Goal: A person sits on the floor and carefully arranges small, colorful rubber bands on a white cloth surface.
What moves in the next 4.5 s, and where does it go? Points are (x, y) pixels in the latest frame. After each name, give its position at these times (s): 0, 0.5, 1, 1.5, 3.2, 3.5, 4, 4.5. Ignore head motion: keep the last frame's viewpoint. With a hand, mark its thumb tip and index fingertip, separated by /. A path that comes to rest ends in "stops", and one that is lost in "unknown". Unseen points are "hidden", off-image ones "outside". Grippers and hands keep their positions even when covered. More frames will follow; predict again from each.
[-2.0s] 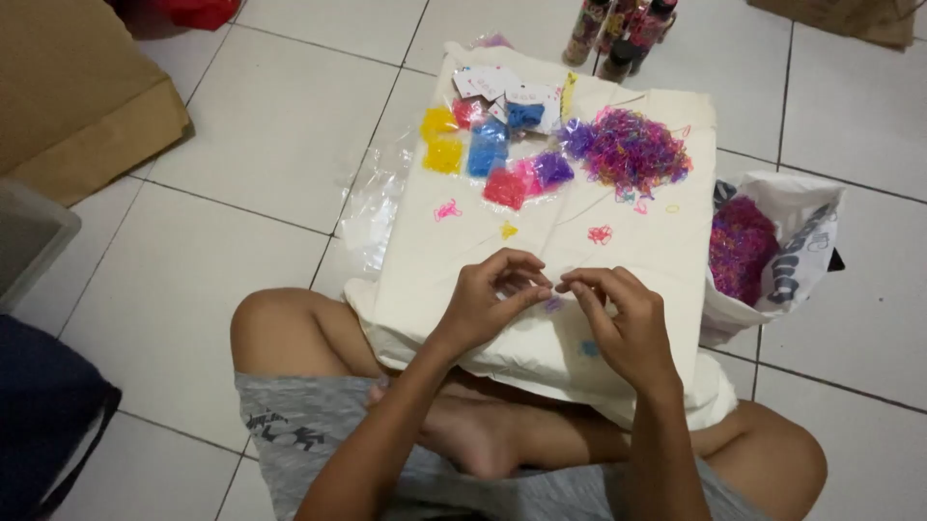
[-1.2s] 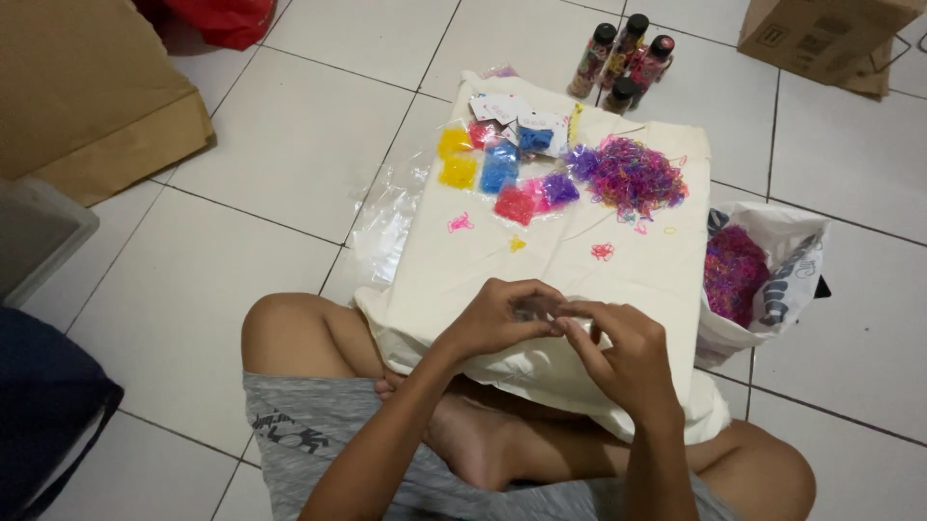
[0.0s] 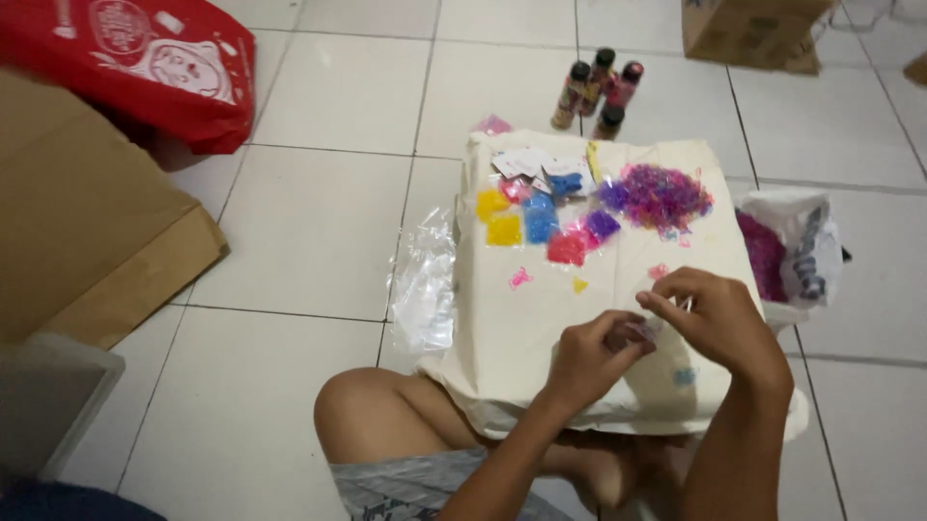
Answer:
small clear bag with purple rubber bands: (647, 327) (649, 311) (678, 329) (667, 327) stops
small clear plastic bag: hidden hidden hidden hidden (399, 255) (376, 244) (371, 260) (376, 267)
left hand: (644, 350)/(637, 328) (634, 329)/(625, 299) (635, 330)/(624, 299) (629, 336)/(626, 320) (400, 248)/(385, 242) (384, 244)/(365, 236) (374, 256)/(362, 251) (393, 276)/(355, 263)
right hand: (641, 303)/(654, 303) (680, 289)/(683, 283) (697, 288)/(705, 294) (718, 311)/(729, 297) unknown

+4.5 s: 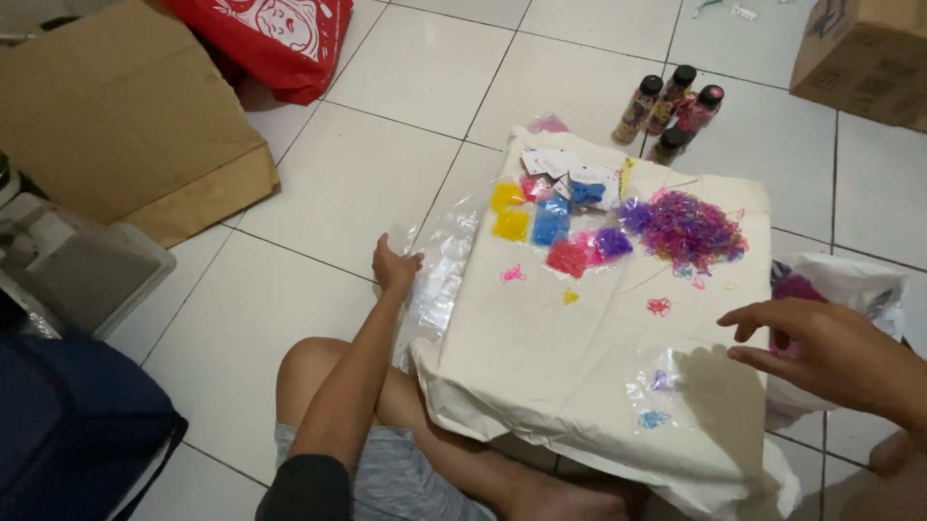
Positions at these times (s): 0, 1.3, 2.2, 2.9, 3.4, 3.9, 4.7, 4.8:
small clear plastic bag: (404, 246) (381, 284) (619, 375) (613, 363) (614, 364) (619, 361) (642, 355) (643, 356)
bunch of red rubber bands: (659, 307) (659, 307) (659, 307) (659, 307) (658, 301) (679, 293) (678, 337) (679, 336)
left hand: (418, 258)/(386, 238) (380, 288)/(384, 290) (624, 375)/(616, 366) (613, 349)/(607, 343) (612, 350)/(608, 345) (615, 352)/(610, 347) (628, 370)/(621, 364) (628, 369)/(621, 363)
right hand: (739, 359)/(737, 336) (769, 396)/(758, 359) (674, 356)/(675, 332) (739, 302)/(728, 278) (655, 299)/(662, 290) (683, 298)/(682, 292) (691, 341)/(685, 336) (692, 338)/(687, 335)

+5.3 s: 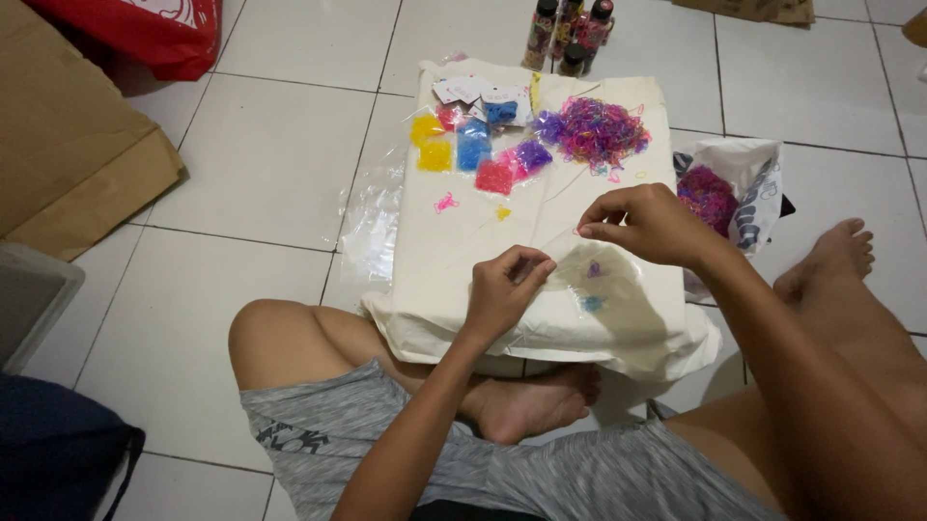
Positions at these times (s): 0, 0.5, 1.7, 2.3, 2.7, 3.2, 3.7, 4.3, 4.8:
small clear plastic bag: (563, 249) (557, 249) (562, 251) (559, 254) (571, 251) (576, 228) (567, 246) (575, 239) (578, 263)
bunch of red rubber bands: (578, 232) (556, 260) (554, 262) (554, 263) (566, 259) (574, 232) (563, 252) (569, 242) (573, 267)
left hand: (550, 269)/(544, 266) (555, 274)/(547, 258) (551, 270)/(540, 250) (553, 273)/(541, 245) (546, 260)/(520, 222) (538, 257)/(518, 222) (543, 263)/(525, 231) (546, 283)/(542, 282) (428, 264)/(436, 245)
right hand: (591, 235)/(587, 230) (581, 238)/(575, 224) (594, 228)/(592, 226) (580, 223)/(573, 227) (598, 221)/(599, 220) (606, 210)/(607, 207) (604, 218)/(604, 214) (614, 220)/(618, 219) (636, 245)/(662, 239)

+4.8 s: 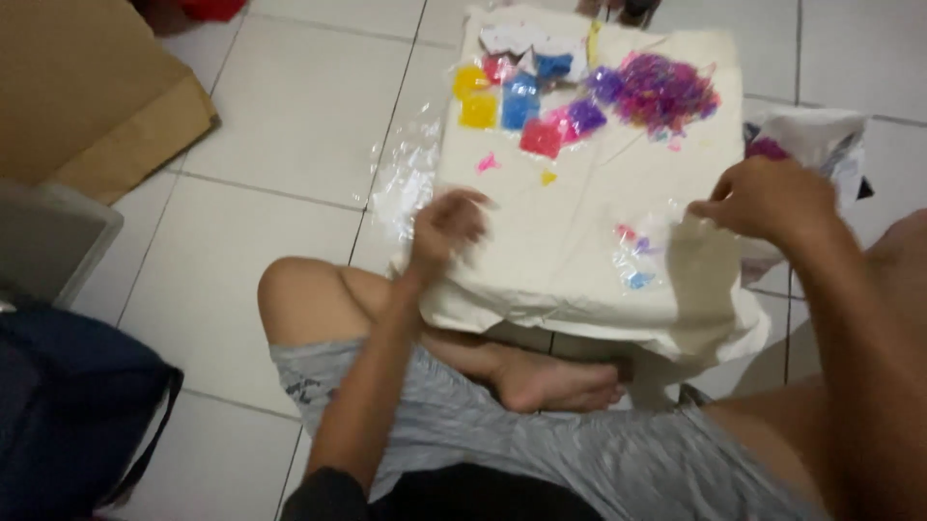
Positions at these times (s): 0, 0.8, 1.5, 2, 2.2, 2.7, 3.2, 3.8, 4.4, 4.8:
left hand: (469, 222)/(479, 202) (398, 203)/(367, 190) (446, 223)/(431, 214) (437, 220)/(421, 210) (424, 218)/(412, 221) (413, 207)/(408, 213) (391, 195)/(393, 202) (404, 201)/(402, 202) (419, 206)/(406, 204) (367, 166)/(357, 144)
right hand: (698, 214)/(728, 209) (715, 221)/(743, 198) (709, 223)/(736, 202) (699, 235)/(729, 209) (702, 231)/(730, 208) (704, 232)/(729, 209) (701, 234)/(726, 209) (700, 235)/(721, 208) (704, 229)/(726, 207) (707, 244)/(730, 210)

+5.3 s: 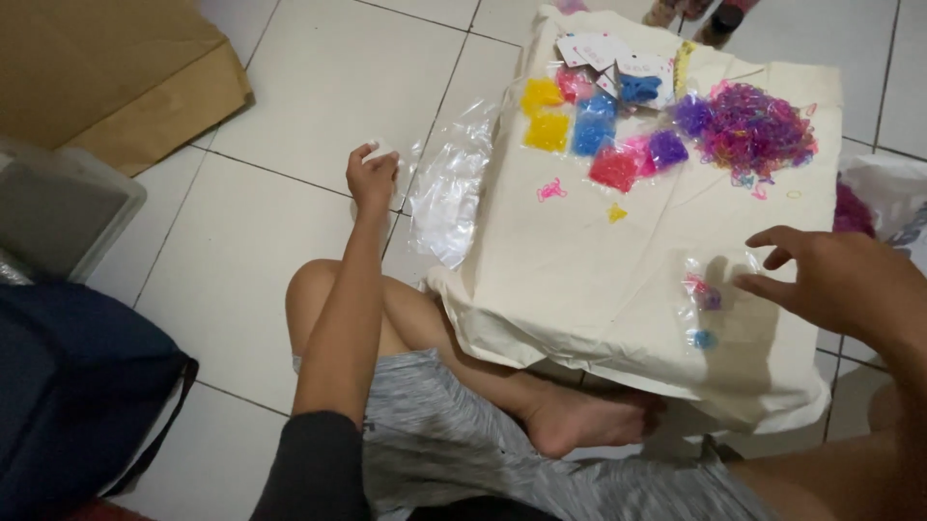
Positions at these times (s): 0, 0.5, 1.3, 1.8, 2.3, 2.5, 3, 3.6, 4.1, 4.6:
small clear plastic bag: (391, 155) (567, 284) (626, 254) (608, 253) (622, 251) (662, 233) (619, 253) (581, 258) (600, 277) (612, 287)
bunch of yellow rubber bands: (617, 213) (617, 213) (617, 213) (617, 213) (617, 213) (617, 213) (617, 213) (638, 203) (658, 193) (670, 235)
left hand: (393, 158)/(377, 148) (554, 273)/(556, 245) (612, 262)/(614, 236) (621, 276)/(608, 221) (615, 271)/(607, 222) (617, 273)/(602, 217) (612, 263)/(597, 214) (590, 240)/(564, 214) (614, 267)/(593, 232) (629, 285)/(616, 247)
right hand: (746, 286)/(766, 250) (641, 268)/(623, 218) (647, 227)/(653, 217) (661, 238)/(666, 215) (654, 238)/(654, 236) (694, 206)/(690, 207) (656, 237)/(656, 226) (609, 213)/(616, 208) (662, 197)/(661, 191) (682, 235)/(682, 238)

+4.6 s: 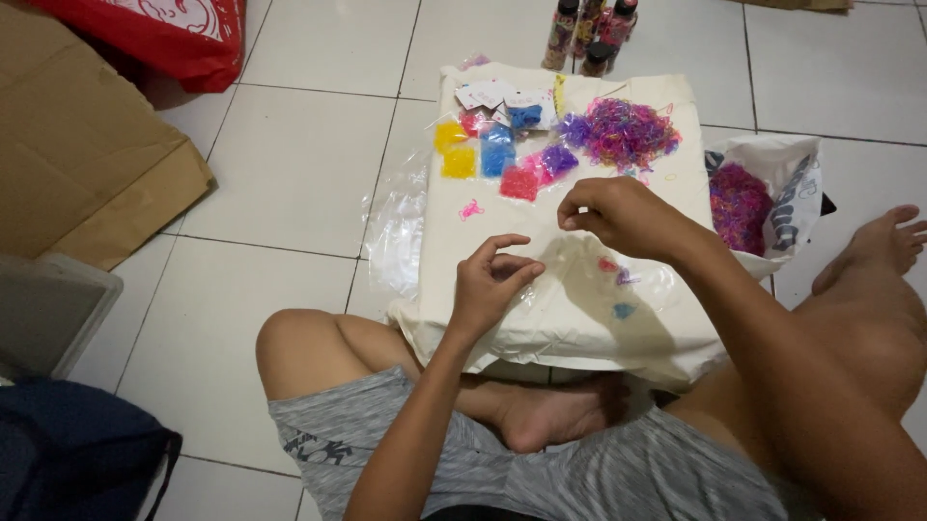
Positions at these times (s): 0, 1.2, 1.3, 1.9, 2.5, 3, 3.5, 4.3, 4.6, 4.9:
small clear plastic bag: (537, 282) (552, 275) (551, 276) (551, 267) (561, 255) (565, 262) (555, 272) stops
bunch of yellow rubber bands: (563, 226) hidden hidden (554, 270) (556, 261) (557, 266) (552, 276) stops
small clear plastic bag: hidden hidden hidden hidden hidden hidden hidden (409, 185) (403, 185) (383, 193)
left hand: (542, 273)/(527, 244) (547, 282)/(542, 251) (547, 278)/(541, 250) (547, 281)/(539, 249) (541, 269)/(531, 242) (539, 271)/(525, 235) (354, 213)/(346, 199) (406, 178)/(393, 169) (399, 184)/(394, 186) (385, 185)/(377, 185)
right hand: (572, 224)/(573, 226) (583, 245)/(574, 244) (583, 246)/(569, 246) (565, 244)/(558, 243) (591, 210)/(589, 212) (605, 224)/(603, 230) (656, 223)/(670, 186) (609, 254)/(617, 220) (595, 253)/(599, 218) (585, 254)/(593, 226)

